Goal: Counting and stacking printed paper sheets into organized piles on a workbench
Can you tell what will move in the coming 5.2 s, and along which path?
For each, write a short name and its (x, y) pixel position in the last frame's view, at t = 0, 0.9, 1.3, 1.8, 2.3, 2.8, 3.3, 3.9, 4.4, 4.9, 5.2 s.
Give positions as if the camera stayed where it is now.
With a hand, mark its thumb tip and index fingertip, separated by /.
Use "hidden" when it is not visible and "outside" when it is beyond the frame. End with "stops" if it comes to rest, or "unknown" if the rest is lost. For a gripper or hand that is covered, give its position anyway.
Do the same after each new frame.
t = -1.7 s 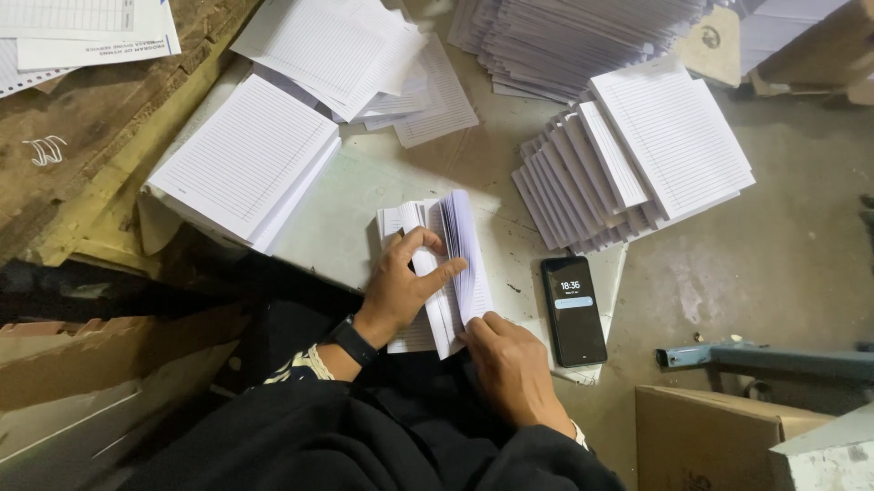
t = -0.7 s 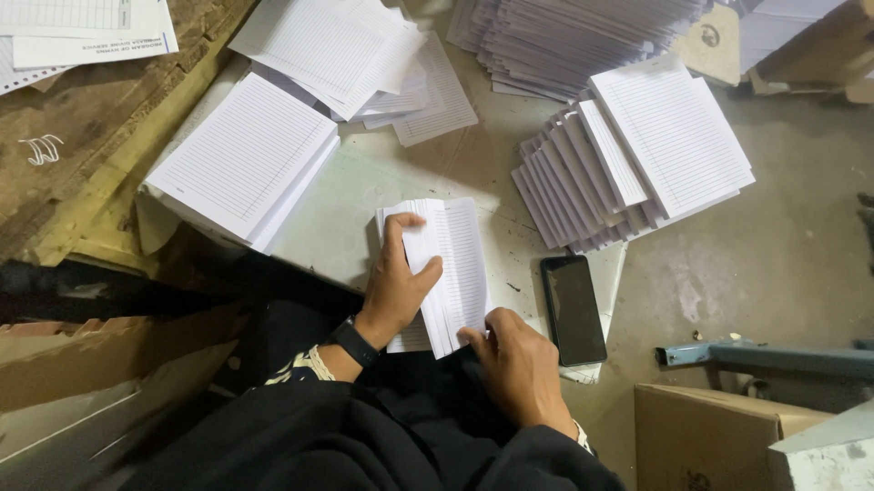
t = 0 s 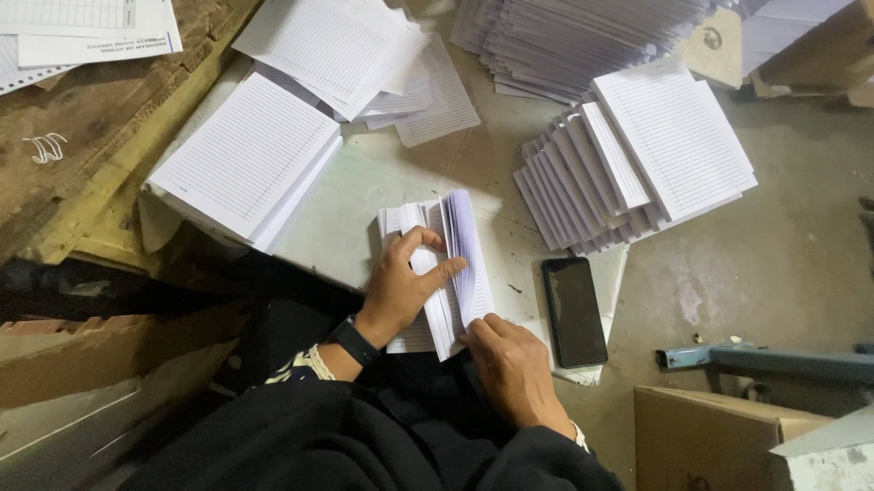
left hand: (462, 262)/(441, 250) (461, 261)/(440, 249) (459, 259)/(442, 250) (455, 259)/(441, 251) (427, 259)/(418, 248) (466, 263)/(440, 256) (460, 259)/(438, 254) (431, 256)/(416, 219) (463, 261)/(439, 257) (458, 257)/(436, 254) (441, 251)/(429, 259)

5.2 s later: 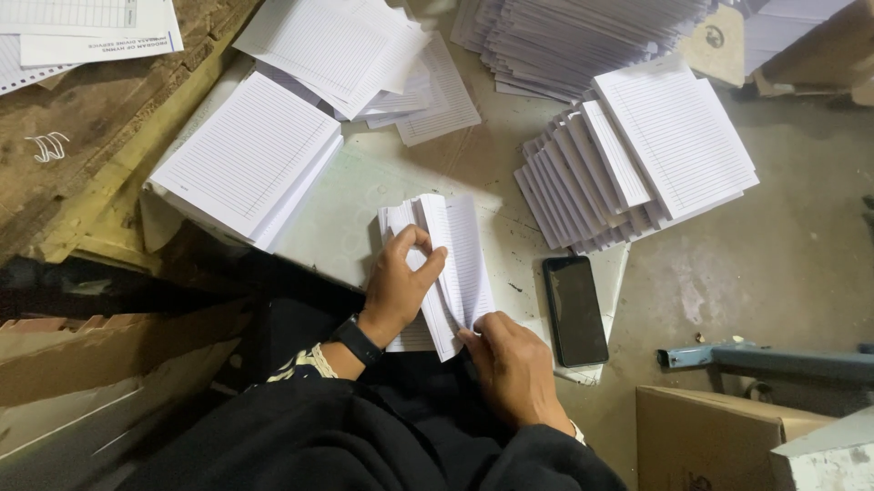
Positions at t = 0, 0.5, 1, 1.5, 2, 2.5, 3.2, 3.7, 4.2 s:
left hand: (442, 250)/(430, 258) (456, 256)/(442, 247) (460, 258)/(439, 248) (451, 253)/(438, 250) (432, 255)/(446, 243) (464, 260)/(440, 253) (433, 255)/(417, 235) (462, 258)/(442, 249) (458, 255)/(439, 248)
right hand: (466, 333)/(486, 345) (469, 337)/(475, 347) (472, 338)/(472, 345) (468, 336)/(477, 348) (466, 333)/(481, 346) (470, 337)/(471, 344) (474, 328)/(496, 340) (472, 337)/(467, 343) (472, 335)/(471, 345)

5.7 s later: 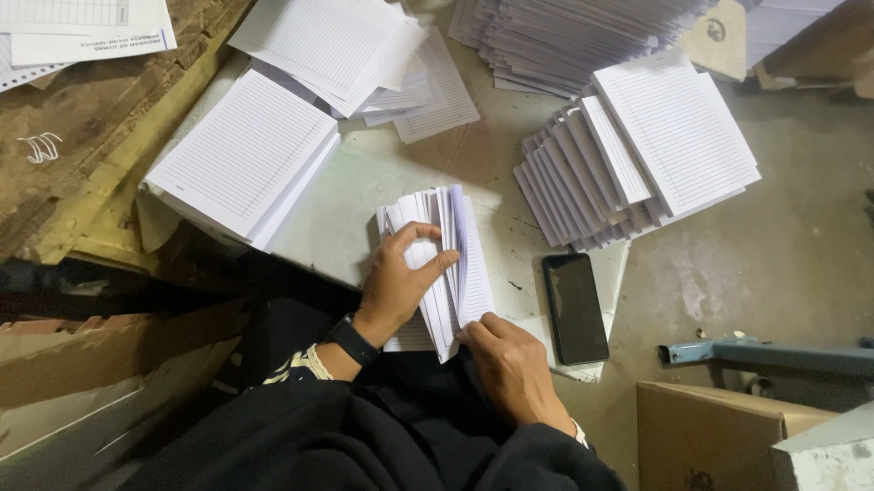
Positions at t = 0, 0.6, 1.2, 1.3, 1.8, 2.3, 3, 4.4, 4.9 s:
left hand: (455, 254)/(440, 237) (436, 250)/(443, 234) (456, 254)/(435, 243) (455, 254)/(435, 243) (433, 251)/(425, 251) (454, 253)/(438, 240) (454, 255)/(436, 241) (456, 258)/(436, 240) (446, 255)/(434, 240)
right hand: (469, 334)/(468, 343) (471, 333)/(470, 344) (470, 335)/(463, 343) (471, 335)/(464, 341) (471, 323)/(494, 336) (477, 336)/(462, 343) stops

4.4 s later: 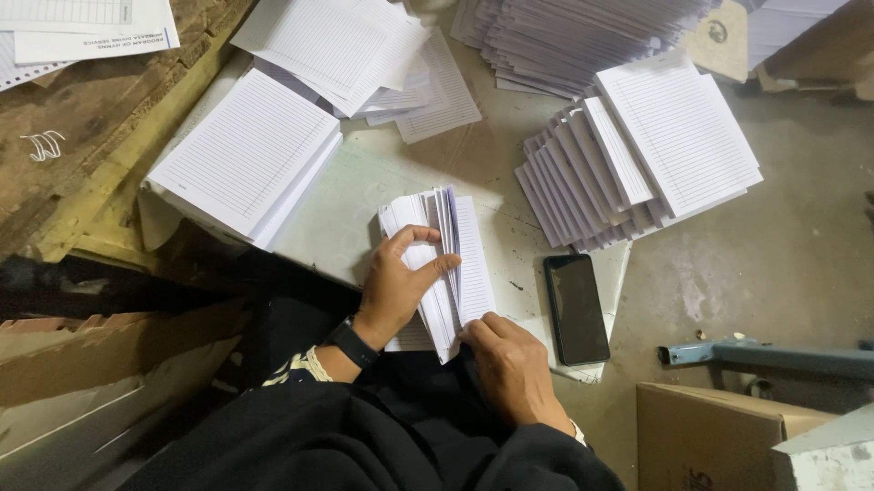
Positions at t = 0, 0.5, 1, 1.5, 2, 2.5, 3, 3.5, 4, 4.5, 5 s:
left hand: (458, 258)/(438, 240) (447, 255)/(435, 240) (433, 256)/(444, 235) (460, 261)/(439, 239) (455, 260)/(438, 239) (439, 258)/(424, 209) (435, 256)/(441, 241) (435, 254)/(446, 248) (433, 255)/(451, 245) (434, 252)/(451, 242) (466, 265)/(441, 253)
right hand: (473, 336)/(466, 342) (472, 333)/(465, 341) (464, 332)/(480, 349) (469, 337)/(465, 342) (471, 335)/(466, 343) (470, 338)/(467, 345) (485, 328)/(497, 330) (478, 322)/(490, 333) (472, 329)/(481, 334) (465, 333)/(474, 340) (471, 336)/(470, 343)

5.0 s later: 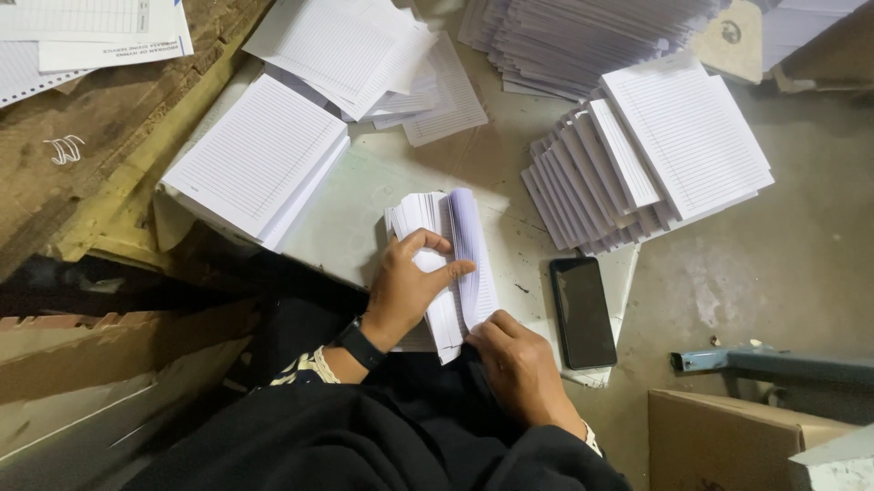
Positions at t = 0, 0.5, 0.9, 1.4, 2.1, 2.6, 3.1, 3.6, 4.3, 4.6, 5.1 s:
left hand: (471, 266)/(447, 254) (468, 262)/(447, 253) (465, 261)/(446, 253) (457, 256)/(445, 253) (426, 250)/(417, 246) (430, 253)/(446, 225) (427, 258)/(443, 233) (428, 255)/(449, 244) (444, 260)/(448, 246) (444, 259)/(446, 244) (442, 263)/(440, 237)
right hand: (476, 337)/(475, 344) (472, 336)/(478, 344) (471, 335)/(482, 344) (474, 334)/(482, 343) (487, 324)/(502, 333) (481, 319)/(501, 334) (454, 322)/(498, 317) (453, 320)/(495, 321) (475, 314)/(499, 317) (494, 312)/(496, 322) (486, 323)/(508, 344)

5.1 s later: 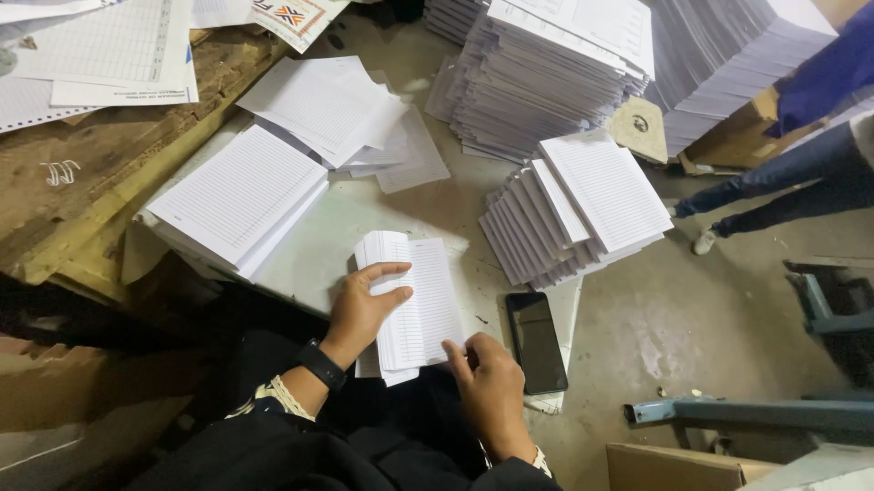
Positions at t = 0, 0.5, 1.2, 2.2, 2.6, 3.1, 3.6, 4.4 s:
left hand: (411, 290)/(408, 268) (412, 284)/(414, 269) (432, 284)/(408, 282) (419, 284)/(404, 278) (420, 281)/(407, 262) (426, 283)/(406, 263) (413, 283)/(389, 231) (426, 284)/(405, 256)
right hand: (449, 346)/(469, 366) (433, 353)/(451, 367) (434, 360)/(446, 372) (435, 356)/(450, 372) (435, 365)/(441, 374) stops

